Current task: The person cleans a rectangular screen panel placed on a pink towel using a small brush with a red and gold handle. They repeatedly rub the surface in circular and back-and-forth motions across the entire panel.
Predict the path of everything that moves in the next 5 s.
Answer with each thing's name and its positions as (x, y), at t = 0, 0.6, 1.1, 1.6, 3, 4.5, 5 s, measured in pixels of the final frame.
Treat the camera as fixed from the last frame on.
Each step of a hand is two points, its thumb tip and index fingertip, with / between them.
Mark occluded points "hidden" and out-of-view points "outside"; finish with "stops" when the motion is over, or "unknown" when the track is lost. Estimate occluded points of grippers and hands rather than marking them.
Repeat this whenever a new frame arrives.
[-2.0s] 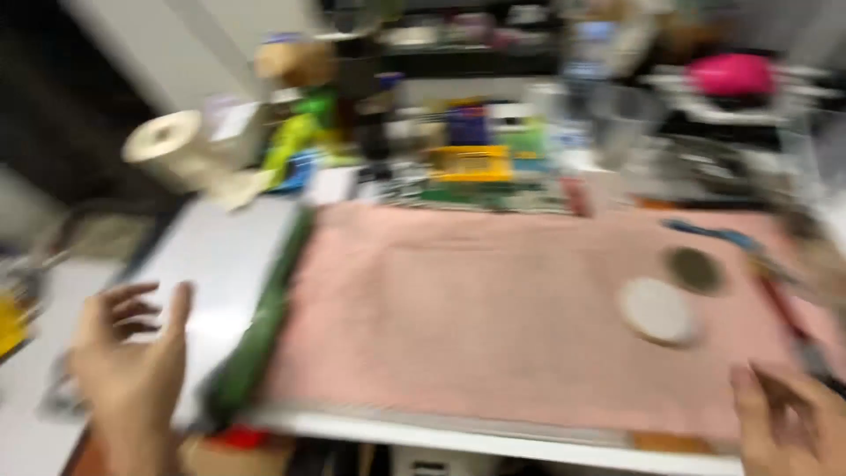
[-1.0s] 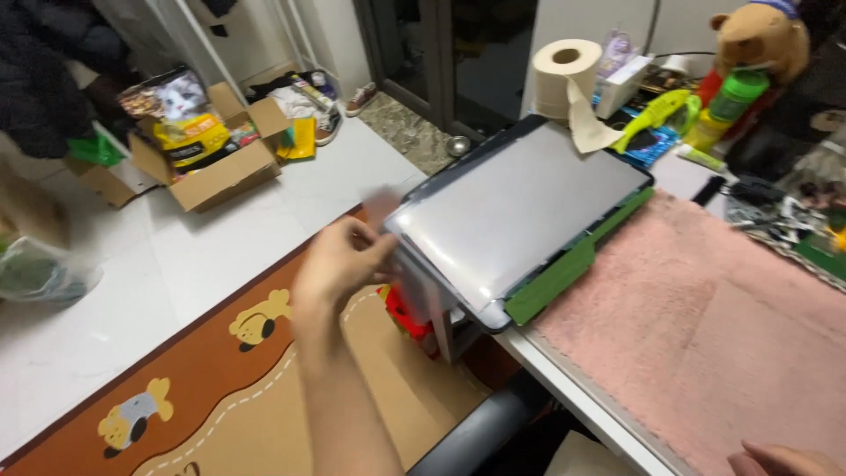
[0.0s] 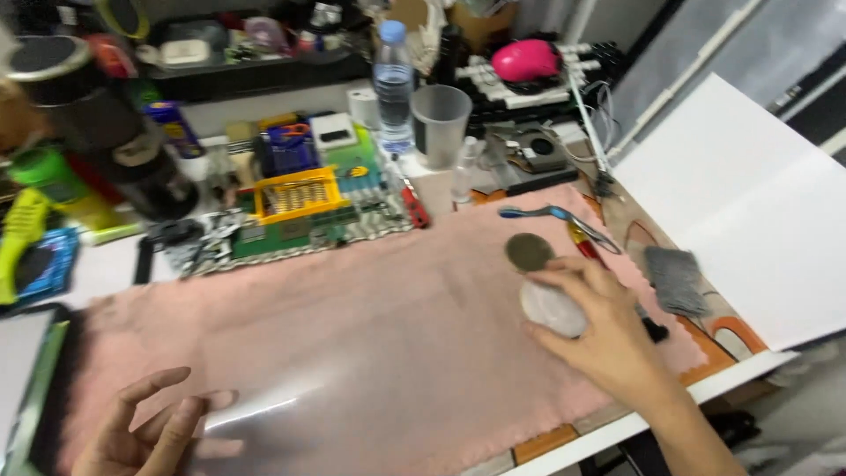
translucent rectangular screen sheet: (377, 364) (378, 365) (360, 368) stops
white round pad: (553, 307) (578, 308) stops
small clear spray bottle: (465, 169) (462, 165) (334, 296) hidden (544, 413) (465, 168) (465, 168)
brush with red and gold handle: (611, 280) (611, 280) (611, 280) (611, 280) (611, 280) (616, 278) (421, 256)
left hand: (195, 408)/(191, 381) (232, 380)/(224, 344) (195, 387)/(178, 352) (76, 394)/(83, 375) (139, 379)/(140, 367) (232, 425)/(224, 385) (182, 388)/(175, 373)
right hand: (527, 329)/(531, 280) (446, 185)/(481, 122) (337, 299)/(320, 267) (311, 461)/(284, 452) (526, 397)/(507, 378) (616, 290)/(616, 259) (442, 279)/(450, 292)

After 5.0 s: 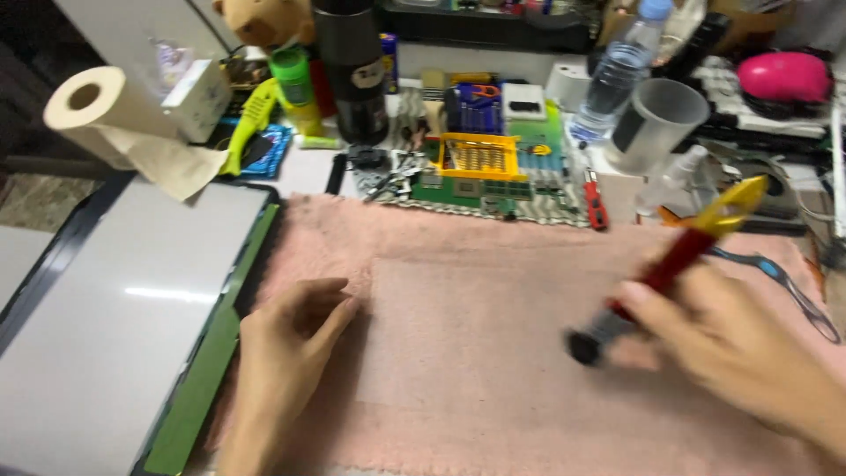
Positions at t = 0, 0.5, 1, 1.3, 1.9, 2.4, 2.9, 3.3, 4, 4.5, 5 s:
brush with red and gold handle: (668, 268) (388, 211) (347, 307) (393, 239) (421, 238) (459, 205) (480, 219) (488, 351) (523, 277) (541, 369) (565, 395)
left hand: (355, 303)/(349, 287) (335, 289)/(338, 279) (327, 285)/(325, 264) (318, 281)/(326, 266) (332, 293)/(335, 267) (335, 294)/(341, 274) (335, 294)/(343, 281) (337, 293)/(345, 281) (336, 295)/(344, 283) (339, 296)/(348, 285) (341, 297)/(351, 287)
right hand: (625, 295)/(624, 310) (381, 243)/(393, 237) (356, 344)/(356, 345) (387, 278)/(384, 279) (406, 273)/(411, 289) (436, 245)/(430, 244) (457, 254)/(452, 259) (474, 397)/(465, 388) (499, 304)/(491, 305) (515, 402)/(503, 391) (532, 430)/(519, 415)

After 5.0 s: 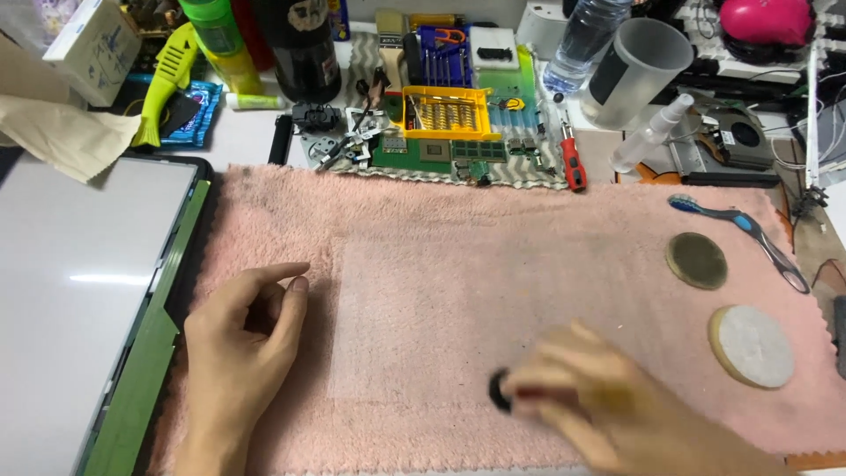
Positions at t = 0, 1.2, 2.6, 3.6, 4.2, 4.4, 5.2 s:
translucent rectangular screen sheet: (482, 319) (482, 319) (482, 319) (482, 319) (497, 326) stops
brush with red and gold handle: (562, 393) (574, 360) (628, 366) (662, 236) (732, 350) (582, 365) (714, 338)
left hand: (299, 287)/(309, 273) (299, 290)/(309, 276) (303, 282)/(308, 267) (311, 305)/(307, 270) (363, 356)/(343, 298) (368, 357)/(350, 295) (338, 318)/(336, 300)
right hand: (518, 413)/(504, 397) (561, 378)/(541, 355) (610, 382)/(592, 373) (623, 255)/(612, 261) (627, 374)/(626, 356) (498, 402)/(492, 376) (654, 351)/(658, 342)

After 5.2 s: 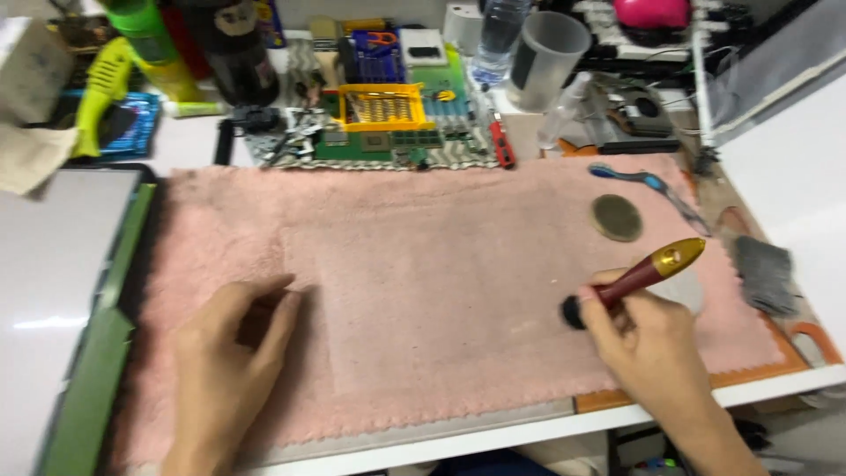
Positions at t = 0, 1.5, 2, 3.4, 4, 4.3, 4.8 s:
brush with red and gold handle: (632, 282) (665, 239) (313, 296) (544, 193) (587, 167) (464, 192) (558, 149)
left hand: (294, 300)/(291, 284) (269, 300)/(273, 275) (276, 302)/(271, 271) (283, 303)/(245, 244) (292, 302)/(288, 281) (296, 303)/(295, 283) (308, 312)/(304, 298)
right hand: (585, 300)/(589, 293) (611, 260)/(611, 248) (307, 318)/(292, 260) (508, 217)/(514, 225) (546, 191)/(554, 197) (443, 207)/(440, 215) (521, 169)/(536, 185)

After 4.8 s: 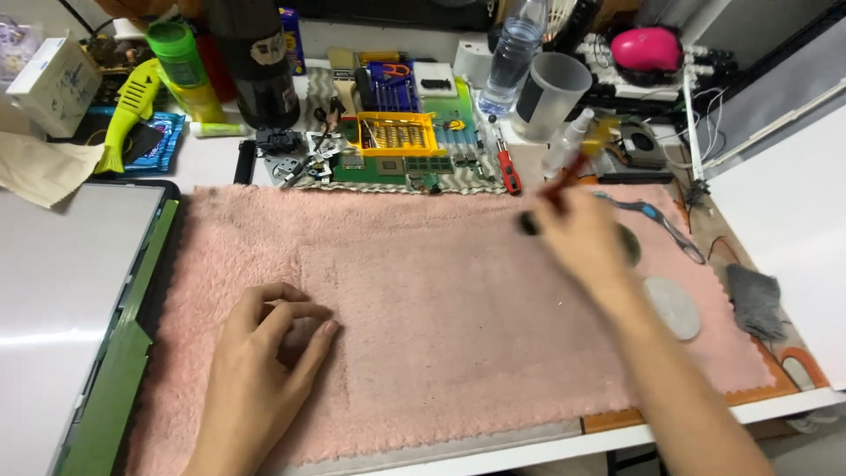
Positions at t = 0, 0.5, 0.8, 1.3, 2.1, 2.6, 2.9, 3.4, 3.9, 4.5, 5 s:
translucent rectangular screen sheet: (465, 317) (465, 317) (465, 317) (498, 320) (477, 298) (478, 308) (439, 309) (440, 328) stops
brush with red and gold handle: (566, 178) (335, 214) (525, 188) (622, 199) (640, 190) (645, 185) (476, 205) (302, 368) (252, 423) (313, 227) (332, 193)
left hand: (332, 328)/(327, 315) (337, 335)/(330, 325) (369, 352)/(355, 337) (375, 329)/(334, 296) (278, 334)/(286, 290) (284, 328)/(289, 288) (257, 313)/(249, 310) (219, 270)/(220, 247) (223, 270)/(232, 252) (246, 270)/(250, 256) (264, 274)/(265, 262)
right hand: (531, 196)/(544, 211) (325, 236)/(331, 243) (468, 212)/(466, 198) (560, 208)/(555, 208) (658, 180)/(637, 181) (660, 178)/(643, 171) (420, 253)/(410, 243) (273, 409)/(268, 405) (271, 411)/(267, 412) (313, 246)/(265, 182) (342, 230)/(344, 220)

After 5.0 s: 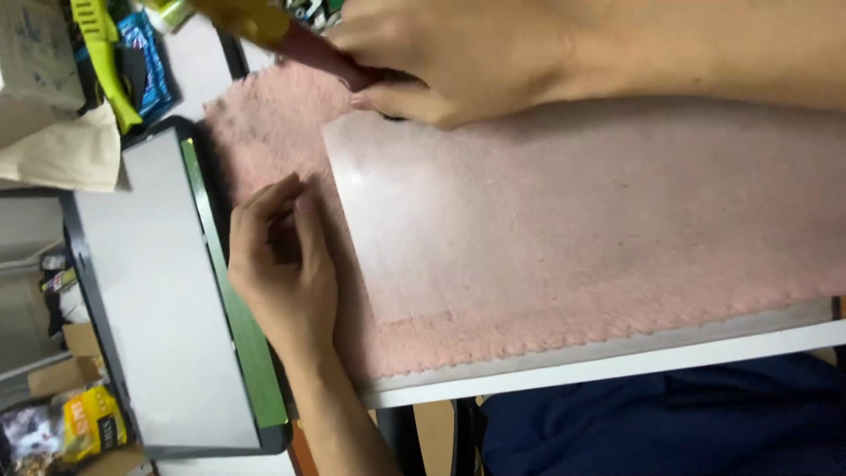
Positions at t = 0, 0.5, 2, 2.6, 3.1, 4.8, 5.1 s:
translucent rectangular screen sheet: (582, 192) (582, 192) (582, 192) (582, 192) (582, 192) (582, 192) (564, 151)
brush with red and gold handle: (311, 50) (391, 92) outside (589, 2) (603, 233) outside outside
left hand: (303, 197)/(298, 181) (300, 196)/(296, 183) (315, 198)/(307, 189) (301, 200)/(304, 188) (318, 193)/(320, 184) (377, 228)/(359, 196) (390, 233)/(387, 218)
right hand: (356, 104)/(352, 86) (410, 106)/(303, 77) (498, 50)/(492, 41) (535, 99)/(519, 83) (645, 280)/(658, 261) outside (724, 83)/(712, 63)

